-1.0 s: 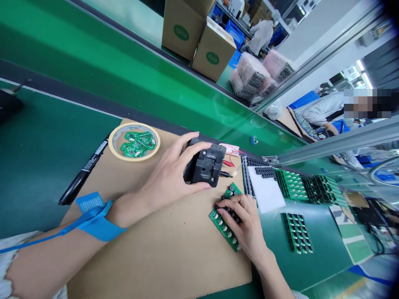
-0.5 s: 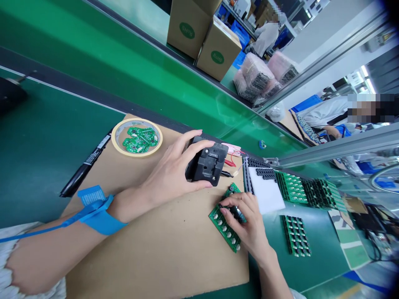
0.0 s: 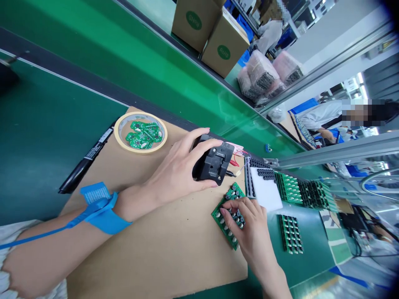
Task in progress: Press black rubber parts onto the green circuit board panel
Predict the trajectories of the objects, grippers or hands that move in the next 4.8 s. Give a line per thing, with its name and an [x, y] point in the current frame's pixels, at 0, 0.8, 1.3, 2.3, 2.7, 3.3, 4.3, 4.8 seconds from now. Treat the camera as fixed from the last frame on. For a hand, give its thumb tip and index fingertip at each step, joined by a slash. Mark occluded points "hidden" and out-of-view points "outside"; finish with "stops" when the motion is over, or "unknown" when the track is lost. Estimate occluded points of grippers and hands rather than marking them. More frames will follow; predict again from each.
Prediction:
white backing sheet with black rubber pads: [266, 189] [266, 189] [266, 189] [266, 189] [256, 197] [254, 190] stops
small black rubber pad: hidden hidden hidden [265, 174] [267, 181] [226, 212] [221, 211] [221, 211]
right hand: [223, 210]/[225, 208] [222, 209]/[225, 209] [219, 209]/[224, 209] [267, 174]/[264, 177] [271, 183]/[269, 184] [229, 213]/[227, 213] [225, 213]/[228, 217] [228, 213]/[226, 213]

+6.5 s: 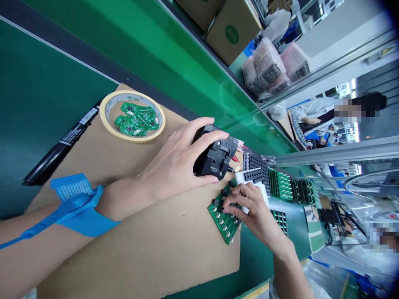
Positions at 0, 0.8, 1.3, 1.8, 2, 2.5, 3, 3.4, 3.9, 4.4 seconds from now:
white backing sheet with black rubber pads: [252, 182] [247, 173] [247, 174] [255, 190] stops
small black rubber pad: hidden hidden hidden [246, 153] [239, 170] [218, 208] [223, 210] stops
right hand: [224, 206]/[223, 208] [221, 202]/[222, 207] [222, 200]/[222, 207] [252, 153]/[250, 159] [243, 171]/[244, 176] [221, 211]/[219, 210] [225, 212]/[224, 212] [226, 215]/[225, 214] [225, 213]/[226, 213] [227, 212]/[226, 213]

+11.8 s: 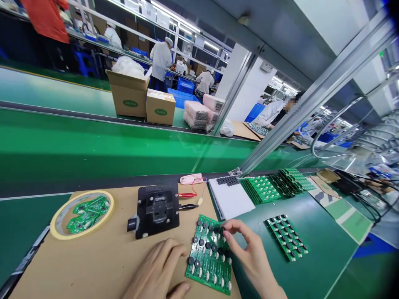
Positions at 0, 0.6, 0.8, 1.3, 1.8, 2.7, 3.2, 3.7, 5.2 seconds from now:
small black rubber pad: [223, 229] [210, 267] [211, 265] [194, 290] [185, 279] [213, 269] [208, 266] [205, 270] hidden
left hand: [181, 276]/[186, 258] [182, 275]/[187, 265] [180, 275]/[187, 269] [191, 277]/[196, 290] [184, 263]/outside [186, 274]/[193, 284] [185, 282]/[189, 292] [182, 282]/[186, 294] [180, 278]/[185, 292]
right hand: [226, 231]/[225, 233] [213, 269]/[212, 267] [214, 266]/[212, 266] unknown

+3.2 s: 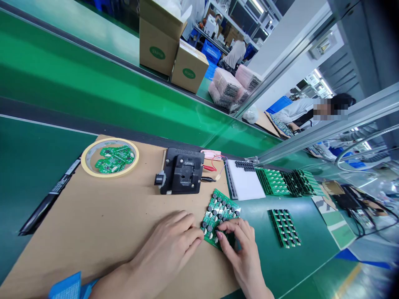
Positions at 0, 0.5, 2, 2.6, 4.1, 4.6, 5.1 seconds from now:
white backing sheet with black rubber pads: [246, 179] [246, 179] [246, 179] [246, 179] [246, 179] [246, 179] [245, 198]
small black rubber pad: hidden hidden [256, 170] [225, 237] hidden hidden hidden
small black rubber pad: hidden hidden hidden hidden hidden [238, 164] [249, 180]
right hand: [221, 231]/[220, 232] [221, 234]/[218, 231] [256, 171]/[252, 174] [229, 239]/[227, 243] [243, 202]/[238, 199] [239, 167]/[238, 167] [253, 182]/[251, 184]

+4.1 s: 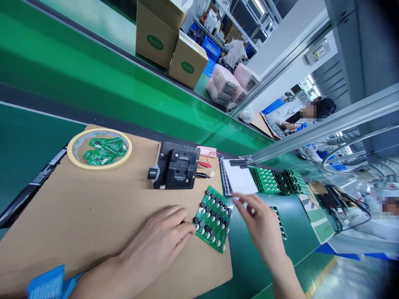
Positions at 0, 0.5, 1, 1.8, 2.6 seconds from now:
white backing sheet with black rubber pads: [240, 177] [240, 177] [240, 195] stops
small black rubber pad: hidden [232, 162] [242, 177] [220, 233] [219, 234]
right hand: [236, 198]/[231, 196] [233, 164]/[232, 164] [246, 179]/[243, 181] [224, 236]/[220, 235] [227, 236]/[219, 235]

